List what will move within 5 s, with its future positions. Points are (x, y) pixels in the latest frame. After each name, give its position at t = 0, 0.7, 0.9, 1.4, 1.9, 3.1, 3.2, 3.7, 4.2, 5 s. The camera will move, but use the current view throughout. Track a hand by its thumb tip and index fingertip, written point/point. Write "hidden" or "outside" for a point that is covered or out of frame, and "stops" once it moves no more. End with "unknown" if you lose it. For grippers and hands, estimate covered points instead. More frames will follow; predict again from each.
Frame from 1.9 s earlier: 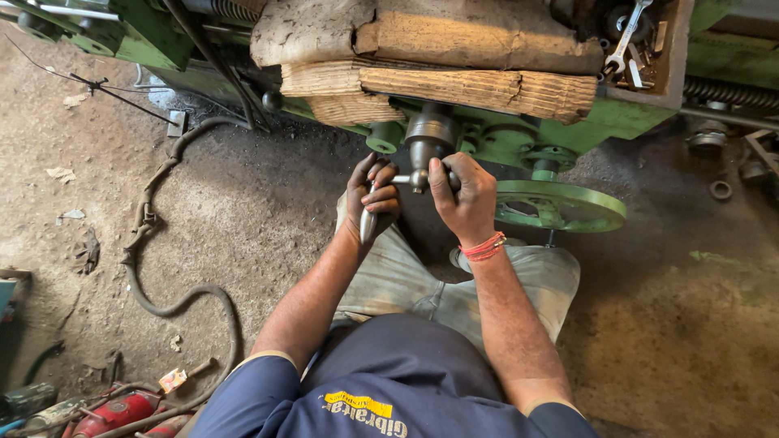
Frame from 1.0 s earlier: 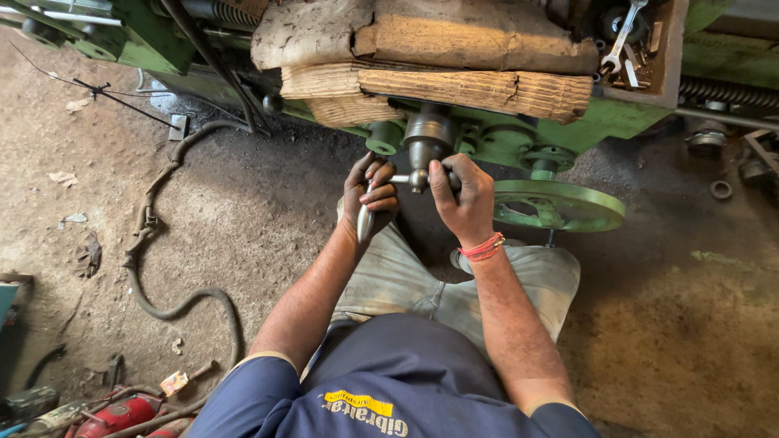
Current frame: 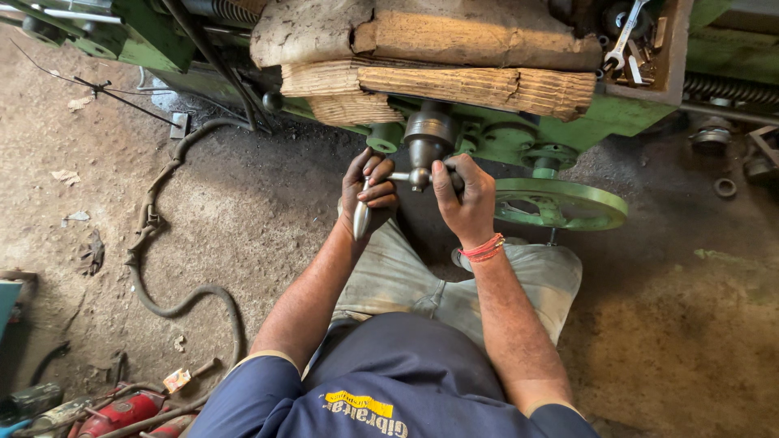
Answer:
steel ball-crank lathe handle: (389, 183) (389, 181) (389, 181) (389, 180) (388, 181) (397, 173) (397, 167) (392, 167) (384, 175) (385, 178)
left hand: (366, 149)/(363, 172) (365, 146)/(362, 171) (365, 146)/(362, 170) (365, 145)/(364, 168) (364, 145)/(362, 170) (369, 132)/(369, 162) (370, 131)/(370, 160) (366, 156)/(375, 153) (365, 151)/(383, 169) (381, 143)/(388, 175)
right hand: (436, 164)/(443, 173) (438, 164)/(446, 174) (439, 165)/(447, 175) (441, 166)/(449, 175) (439, 169)/(447, 179) (475, 169)/(455, 183) (513, 158)/(480, 167) (437, 188)/(451, 178) (426, 189)/(438, 182) (430, 188)/(440, 181)

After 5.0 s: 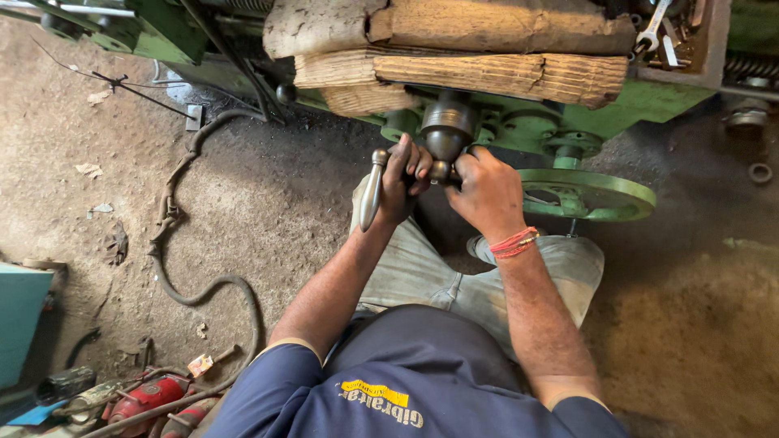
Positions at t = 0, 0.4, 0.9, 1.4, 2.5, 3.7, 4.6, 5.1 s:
left hand: (401, 136)/(408, 169) (402, 135)/(409, 170) (400, 135)/(408, 168) (406, 137)/(412, 171) (412, 136)/(417, 172) (411, 143)/(418, 170) (414, 149)/(416, 171) (416, 149)/(418, 168)

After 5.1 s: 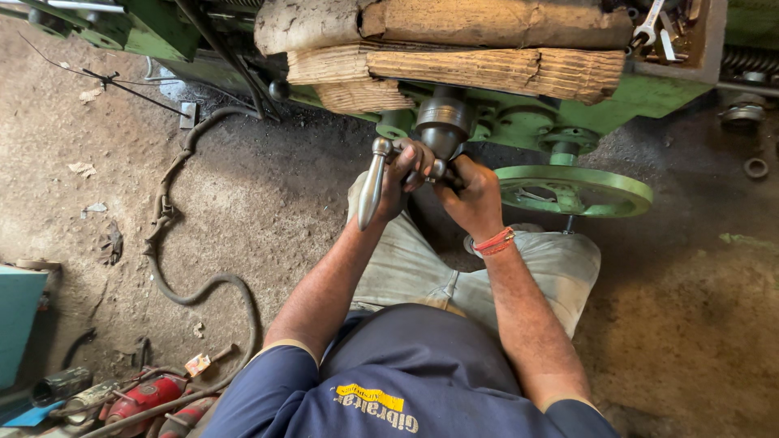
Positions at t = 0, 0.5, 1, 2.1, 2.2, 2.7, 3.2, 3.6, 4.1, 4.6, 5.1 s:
steel ball-crank lathe handle: (402, 165) (405, 169) (404, 169) (417, 153) (410, 153) (406, 168) (403, 177) stops
left hand: (411, 148)/(414, 167) (415, 154)/(416, 171) (416, 155)/(418, 171) (431, 144)/(437, 156) (415, 141)/(426, 141) (440, 151)/(471, 146) (448, 166)/(462, 147) (443, 171)/(449, 145) (439, 172)/(438, 143) stops
right hand: (440, 180)/(451, 175) (444, 183)/(457, 178) (444, 184)/(451, 172) (470, 146)/(479, 137) (435, 159)/(447, 138) (393, 133)/(401, 139) (398, 132)/(397, 134) (401, 140)/(394, 141) (402, 142)/(394, 139) (404, 143)/(396, 138) (400, 147)/(398, 145)

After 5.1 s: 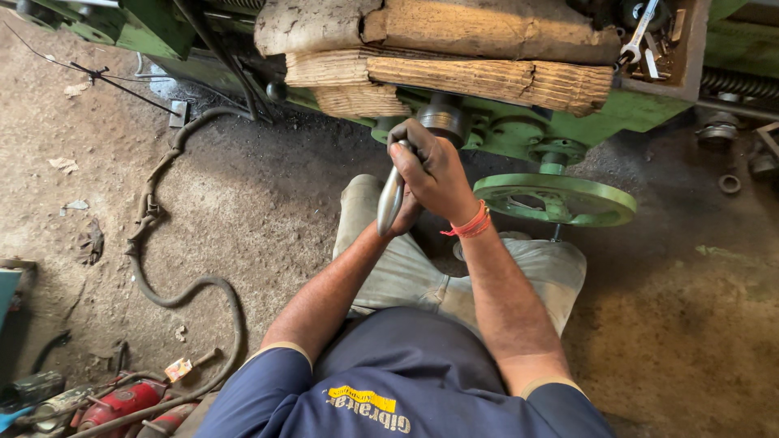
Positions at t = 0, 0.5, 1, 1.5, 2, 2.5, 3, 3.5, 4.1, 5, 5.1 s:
steel ball-crank lathe handle: (399, 183) (401, 183) (406, 185) (409, 182) (411, 182) (414, 182) (419, 183) (422, 186) (433, 181) (438, 182) (440, 182)
left hand: (431, 180)/(431, 150) (424, 175)/(429, 144) (431, 180)/(431, 147) (440, 177)/(441, 153) (428, 165)/(447, 161) (432, 174)/(444, 159) (435, 180)/(444, 158) (408, 167)/(438, 154) (434, 173)/(447, 185) (434, 184)/(443, 185) (433, 185)/(443, 183)
right hand: (397, 151)/(395, 149) (405, 148)/(398, 144) (412, 152)/(401, 145) (419, 168)/(411, 131) (396, 160)/(417, 135) (401, 163)/(417, 135) (403, 167)/(422, 135) (402, 170)/(426, 136) (412, 166)/(434, 140) stops

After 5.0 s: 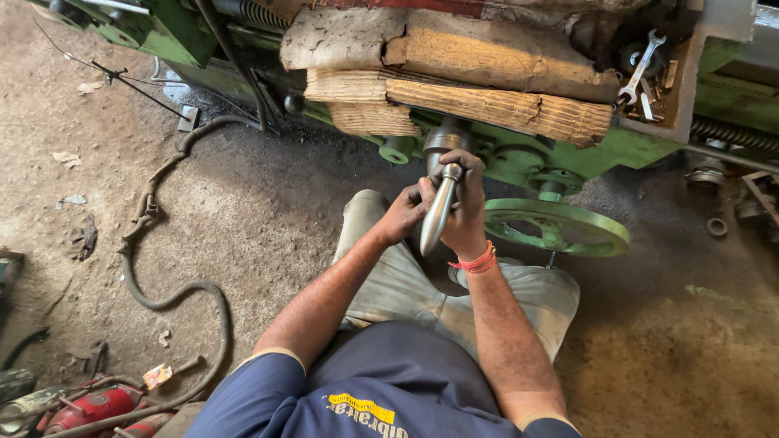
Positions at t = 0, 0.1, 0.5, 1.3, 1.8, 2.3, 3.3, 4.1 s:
steel ball-crank lathe handle: (442, 198) (443, 198) (447, 198) (452, 198) (454, 198) (456, 200) (462, 203) (464, 201)
left hand: (437, 201)/(445, 202) (436, 201)/(445, 201) (437, 202)/(446, 196) (438, 203)/(447, 187) (439, 203)/(445, 186) (438, 203)/(443, 187) (437, 208)/(430, 200) (438, 204)/(427, 196)
right hand: (424, 181)/(446, 160) (424, 181)/(445, 160) (427, 180)/(449, 160) (432, 180)/(452, 165) (434, 179)/(453, 167) (436, 179)/(454, 168) (440, 185)/(460, 175) (443, 182)/(463, 174)

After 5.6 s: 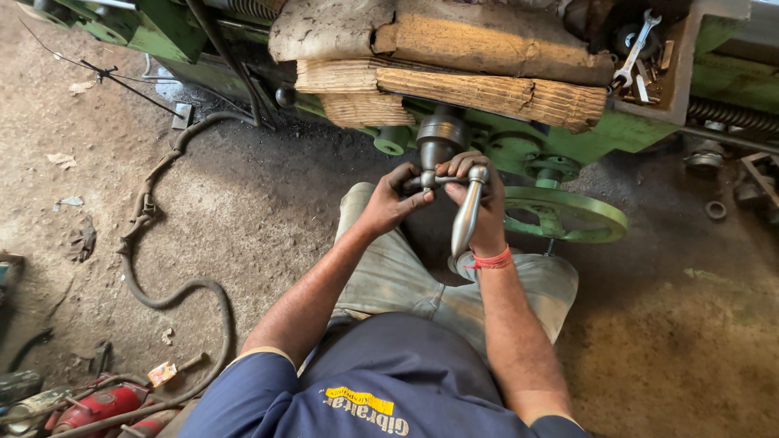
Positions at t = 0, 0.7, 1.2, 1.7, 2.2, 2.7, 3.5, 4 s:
right hand: (446, 187)/(458, 176) (482, 176)/(465, 175) (483, 177)/(472, 175) (486, 178)/(474, 176) (488, 180)/(476, 177) (493, 182)/(478, 179) (489, 181)/(479, 187) (487, 179)/(479, 186)

